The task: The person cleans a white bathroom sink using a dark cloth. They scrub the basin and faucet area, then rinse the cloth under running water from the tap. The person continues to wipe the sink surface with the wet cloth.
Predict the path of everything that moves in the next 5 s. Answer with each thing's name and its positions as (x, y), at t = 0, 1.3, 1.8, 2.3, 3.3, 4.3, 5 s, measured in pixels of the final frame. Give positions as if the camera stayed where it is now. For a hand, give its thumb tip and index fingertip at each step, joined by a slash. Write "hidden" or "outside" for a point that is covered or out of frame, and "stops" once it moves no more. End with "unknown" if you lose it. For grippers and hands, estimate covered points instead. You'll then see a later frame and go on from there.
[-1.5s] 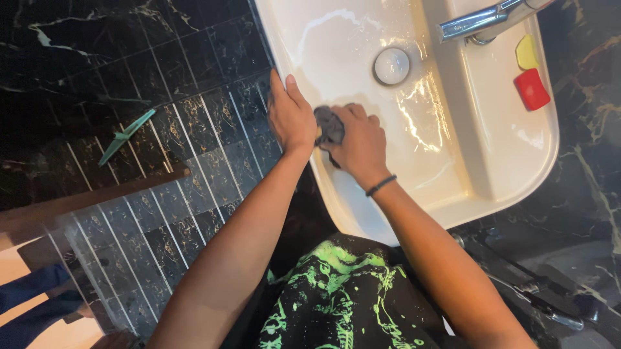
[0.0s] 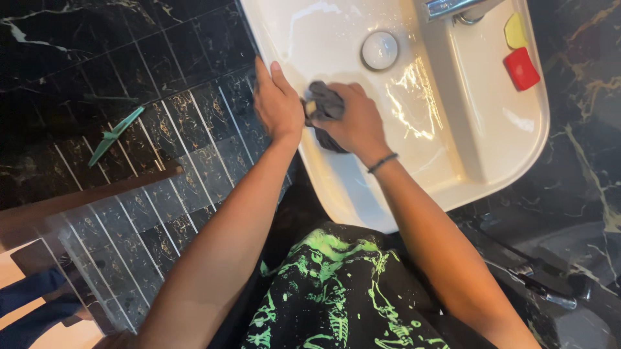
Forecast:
dark grey cloth: (326, 111) (313, 105) (343, 182) (327, 153) (346, 181) (347, 181) (321, 120)
right hand: (314, 123)/(328, 88) (304, 125)/(313, 83) (349, 208)/(337, 167) (328, 173)/(324, 136) (341, 192)/(353, 160) (342, 212)/(356, 158) (321, 145)/(316, 110)

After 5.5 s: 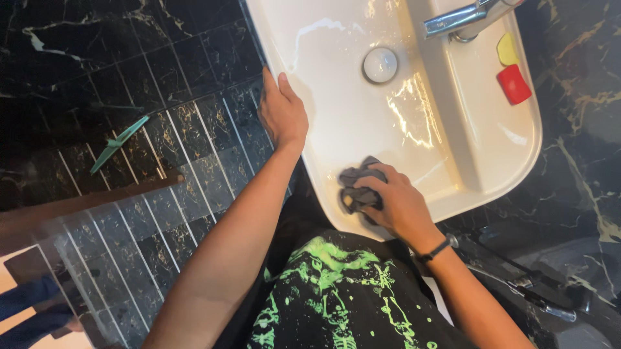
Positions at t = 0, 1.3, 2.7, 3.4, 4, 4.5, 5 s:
dark grey cloth: (361, 188) (336, 172) (348, 188) (335, 161) (329, 148) (414, 158) (405, 186)
right hand: (364, 213)/(357, 187) (347, 201)/(334, 180) (361, 213)/(344, 201) (338, 187)/(329, 161) (331, 166)/(325, 140) (410, 177)/(413, 152) (415, 218)/(399, 200)

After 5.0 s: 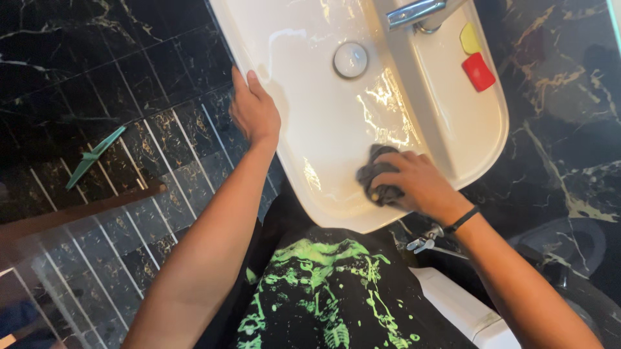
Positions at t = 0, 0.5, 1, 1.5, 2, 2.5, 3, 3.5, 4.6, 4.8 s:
dark grey cloth: (380, 176) (313, 160) (328, 179) (295, 116) (328, 178) (303, 130) (309, 130) (358, 165) (339, 134) (329, 116)
right hand: (392, 207)/(375, 191) (324, 189)/(308, 168) (335, 209)/(324, 186) (290, 141)/(286, 118) (328, 206)/(321, 184) (300, 154)/(292, 131) (306, 158)/(301, 132) (356, 188)/(350, 163) (334, 157)/(332, 131) (324, 140)/(322, 113)

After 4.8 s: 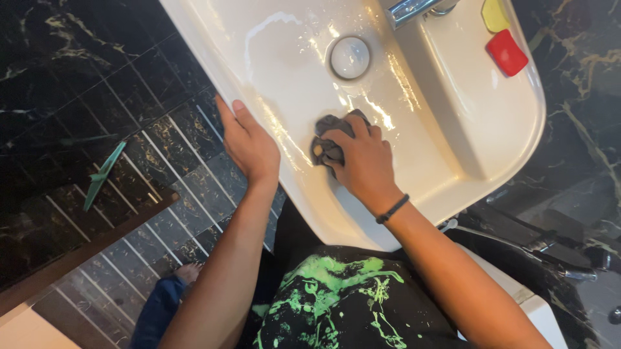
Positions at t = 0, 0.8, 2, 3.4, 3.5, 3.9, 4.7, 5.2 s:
dark grey cloth: (335, 141) (321, 155) (339, 170) (309, 121) (323, 121) (293, 153) (343, 184) (324, 127)
left hand: (237, 101)/(220, 89) (214, 70)/(216, 83) stops
right hand: (331, 167)/(326, 139) (318, 184)/(312, 154) (337, 190)/(334, 163) (301, 135)/(300, 101) (317, 127)/(320, 96) (296, 171)/(287, 137) (344, 193)/(340, 159) (322, 137)/(322, 104)

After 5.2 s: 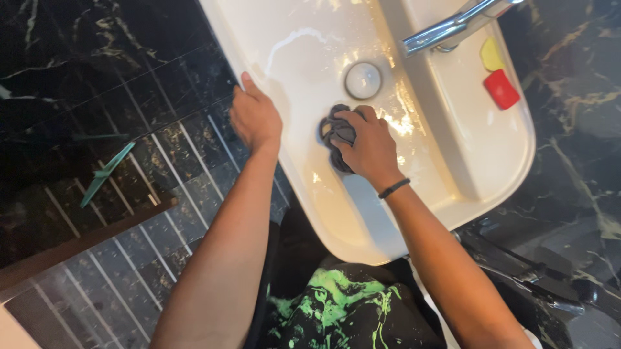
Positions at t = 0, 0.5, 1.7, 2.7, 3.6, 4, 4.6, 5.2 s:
dark grey cloth: (339, 136) (356, 172) (339, 139) (417, 188) (411, 189) (367, 198) (358, 210) (322, 158)
right hand: (335, 144)/(339, 114) (355, 183)/(352, 154) (338, 156)/(338, 128) (404, 221)/(418, 173) (415, 223)/(410, 181) (362, 231)/(366, 187) (362, 246)/(354, 205) (320, 189)/(320, 147)

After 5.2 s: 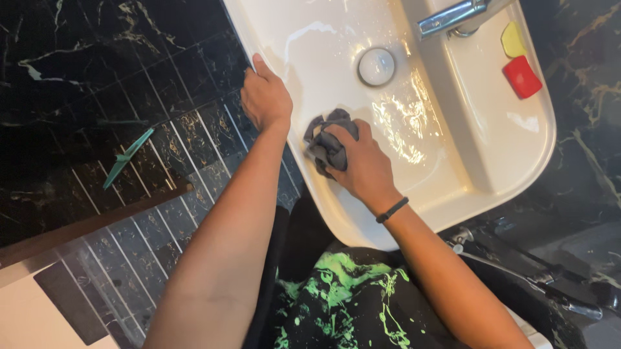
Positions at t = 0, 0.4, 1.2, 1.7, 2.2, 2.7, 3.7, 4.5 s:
dark grey cloth: (330, 142) (350, 181) (337, 152) (351, 186) (333, 161) (336, 167) (349, 188) (337, 168)
right hand: (327, 174)/(328, 131) (356, 225)/(353, 168) (343, 182)/(339, 133) (346, 227)/(348, 177) (339, 192)/(325, 150) (336, 213)/(333, 167) (356, 224)/(346, 189) (346, 203)/(330, 157)

